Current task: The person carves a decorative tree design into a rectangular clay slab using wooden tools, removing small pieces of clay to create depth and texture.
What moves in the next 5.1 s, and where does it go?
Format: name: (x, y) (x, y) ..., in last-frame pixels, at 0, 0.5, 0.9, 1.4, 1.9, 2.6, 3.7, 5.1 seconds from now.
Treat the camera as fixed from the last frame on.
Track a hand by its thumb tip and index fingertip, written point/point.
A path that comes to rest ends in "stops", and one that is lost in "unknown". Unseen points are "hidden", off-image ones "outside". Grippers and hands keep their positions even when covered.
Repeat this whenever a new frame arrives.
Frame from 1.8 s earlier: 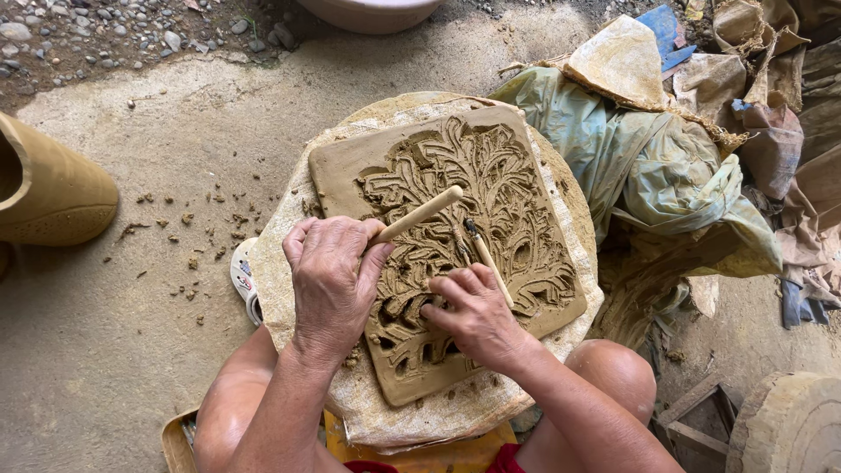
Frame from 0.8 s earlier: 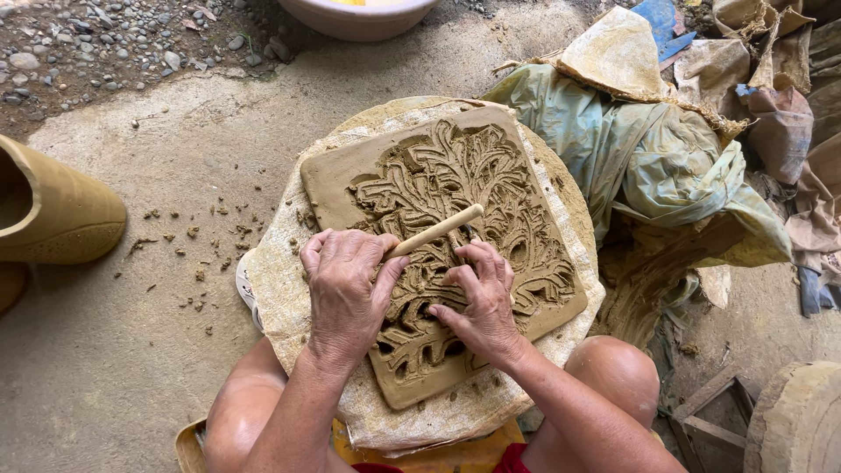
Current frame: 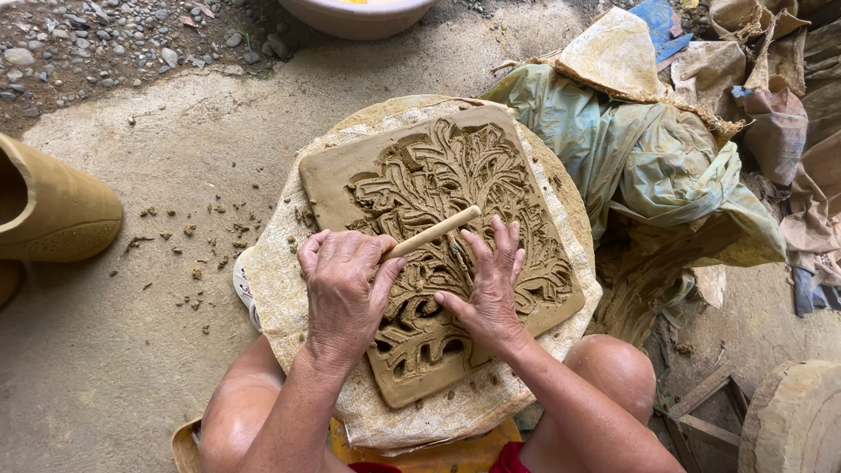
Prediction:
wooden-handled carving knife: (422, 239) (421, 238) (421, 237) (416, 233) (414, 235) (470, 282) (464, 187) (478, 355)
left hand: (402, 261)/(393, 244) (403, 262)/(394, 242) (402, 260)/(393, 242) (398, 259)/(386, 243) (396, 259)/(385, 243) (446, 287)/(442, 272) (423, 242)/(421, 246) (407, 267)/(397, 236)
right hand: (433, 297)/(463, 232) (428, 306)/(453, 239) (427, 305)/(462, 233) (435, 328)/(437, 297) (427, 339)/(438, 301) (479, 309)/(478, 269) (480, 283)/(483, 269) (460, 347)/(465, 338)

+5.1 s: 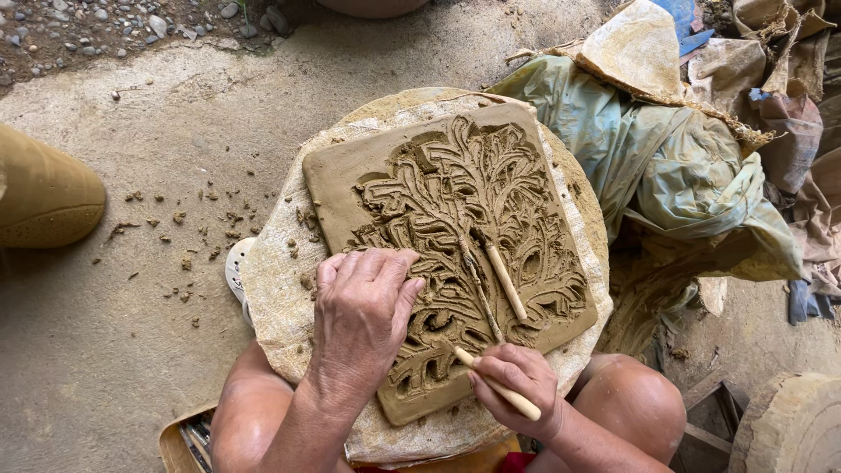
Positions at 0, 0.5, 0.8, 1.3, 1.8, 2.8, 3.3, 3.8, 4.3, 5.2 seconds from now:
wooden-handled carving knife: (491, 380) (490, 380) (491, 378) (486, 372) (487, 375) (482, 373) (475, 366) (471, 356) (502, 350) (478, 329)
left hand: (423, 285)/(414, 252) (405, 281)/(395, 254) (401, 282)/(390, 255) (403, 283)/(393, 254) (404, 285)/(394, 257) (405, 287)/(396, 257) (405, 287)/(395, 257) (405, 289)/(395, 258) (418, 294)/(416, 272) (408, 349)/(421, 341)
right hand: (472, 369)/(479, 362) (472, 371)/(484, 376) (473, 369)/(484, 373) (468, 365)/(478, 364) (470, 365)/(482, 368) (466, 365)/(476, 368) (460, 357)/(470, 364) (453, 350)/(464, 351) (487, 341)/(494, 351) (461, 329)/(468, 332)

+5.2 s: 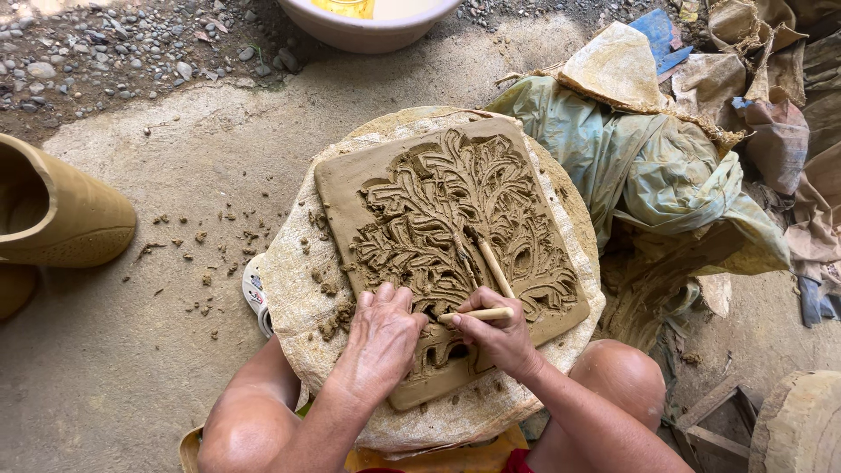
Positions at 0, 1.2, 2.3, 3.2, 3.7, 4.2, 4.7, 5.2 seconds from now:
wooden-handled carving knife: (470, 315) (531, 290) (447, 299) (340, 254) (344, 254) stops
left hand: (406, 337)/(418, 329) (403, 249)/(403, 235) (439, 266)/(462, 270) (334, 233)/(361, 229) (341, 233)/(367, 229) (343, 234)/(367, 230) stops
right hand: (455, 316)/(461, 319) (512, 287)/(510, 275) (464, 310)/(455, 297) (445, 338)/(422, 324) (456, 331)/(431, 321) (448, 331)/(432, 326) (458, 325)/(454, 325) (462, 325)/(452, 328)

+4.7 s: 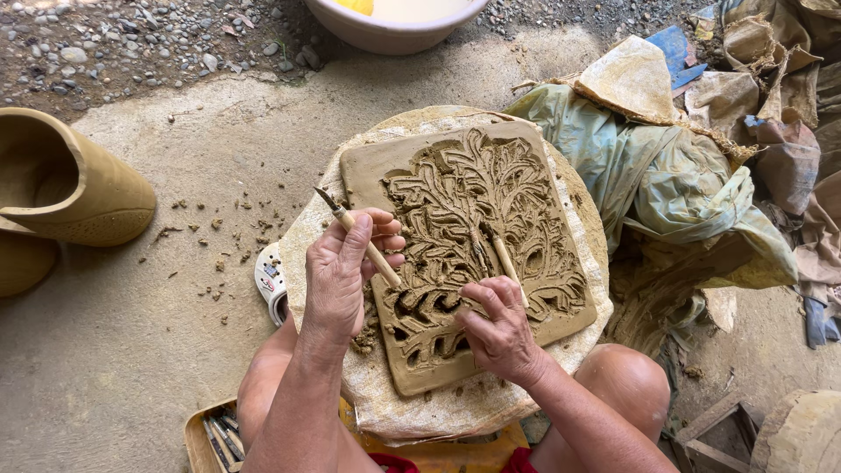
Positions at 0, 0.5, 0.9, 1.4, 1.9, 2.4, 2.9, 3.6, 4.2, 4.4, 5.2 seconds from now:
wooden-handled carving knife: (360, 239) (364, 238) (365, 238) (365, 238) (365, 239) (365, 238) (364, 235) (362, 228) stops
wooden-handled sculpting tool: (507, 264) (507, 264) (507, 264) (507, 264) (507, 264) (507, 264) (507, 264) (507, 264) (507, 264) (505, 262) (529, 254)
left hand: (362, 221)/(385, 219) (366, 220)/(388, 219) (368, 220)/(390, 220) (369, 222)/(389, 221) (369, 222)/(390, 219) (368, 222)/(389, 219) (369, 223)/(389, 220) (370, 222)/(391, 219) (375, 221)/(392, 222) (389, 225)/(394, 222) (387, 228)/(396, 224)
right hand: (465, 317)/(461, 317) (469, 318)/(458, 320) (466, 322)/(448, 321) (469, 323)/(434, 313) (467, 330)/(435, 317) (467, 329)/(433, 305) (465, 326)/(434, 313) (472, 318)/(437, 317) (503, 281)/(499, 283) (501, 269)/(510, 272) (474, 283)/(493, 287)

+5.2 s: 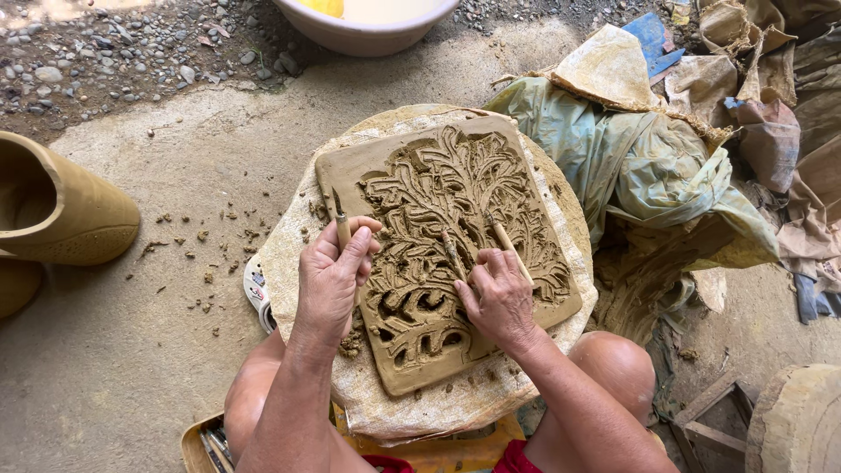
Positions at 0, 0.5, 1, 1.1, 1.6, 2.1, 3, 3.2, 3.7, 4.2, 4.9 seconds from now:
wooden-handled carving knife: (343, 230) (384, 254) (401, 254) (415, 266) (312, 239) (334, 241) stops
thin clay-covered carving stick: (460, 271) (473, 294) (513, 274) (514, 283) (524, 325) (491, 334) (495, 329) (488, 332) (478, 332) (474, 330) (482, 325)
left hand: (366, 233)/(375, 229) (420, 254)/(422, 253) (427, 259)/(423, 250) (434, 265)/(432, 257) (348, 234)/(350, 229) (369, 236)/(371, 230) stops
right hand: (461, 283)/(480, 285) (472, 301)/(476, 297) (542, 287)/(505, 267) (511, 280)/(497, 277) (508, 331)/(505, 323) (471, 335)/(469, 336) (471, 325)/(461, 319) (465, 333)/(457, 330) (457, 329)/(467, 334) (455, 327)/(461, 331) (464, 319)/(470, 327)

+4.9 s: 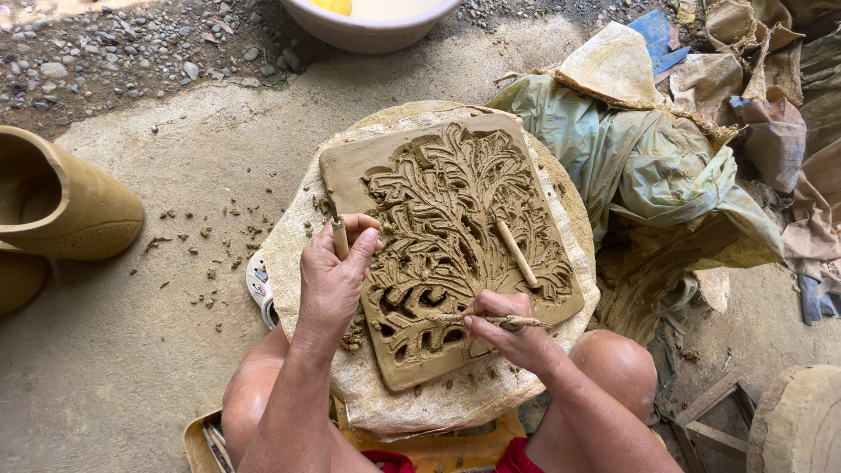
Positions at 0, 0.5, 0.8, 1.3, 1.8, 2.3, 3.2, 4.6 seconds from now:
wooden-handled carving knife: (339, 236) (339, 236) (340, 234) (341, 235) (351, 234) (367, 235) (351, 246) (360, 239)
thin clay-covered carving stick: (486, 321) (487, 316) (491, 312) (499, 312) (509, 323) (511, 326) (515, 304) (479, 307)
left hand: (374, 231)/(377, 226) (374, 231)/(376, 226) (375, 230)/(377, 225) (377, 231)/(378, 225) (385, 232)/(388, 226) (398, 237)/(401, 232) (381, 234)/(370, 257) (389, 239)/(385, 226)
right hand: (465, 315)/(471, 323) (471, 311)/(478, 320) (475, 307)/(481, 317) (483, 307)/(491, 314) (493, 316)/(501, 322) (501, 321)/(511, 327) (496, 299)/(473, 289) (451, 312)/(459, 312)

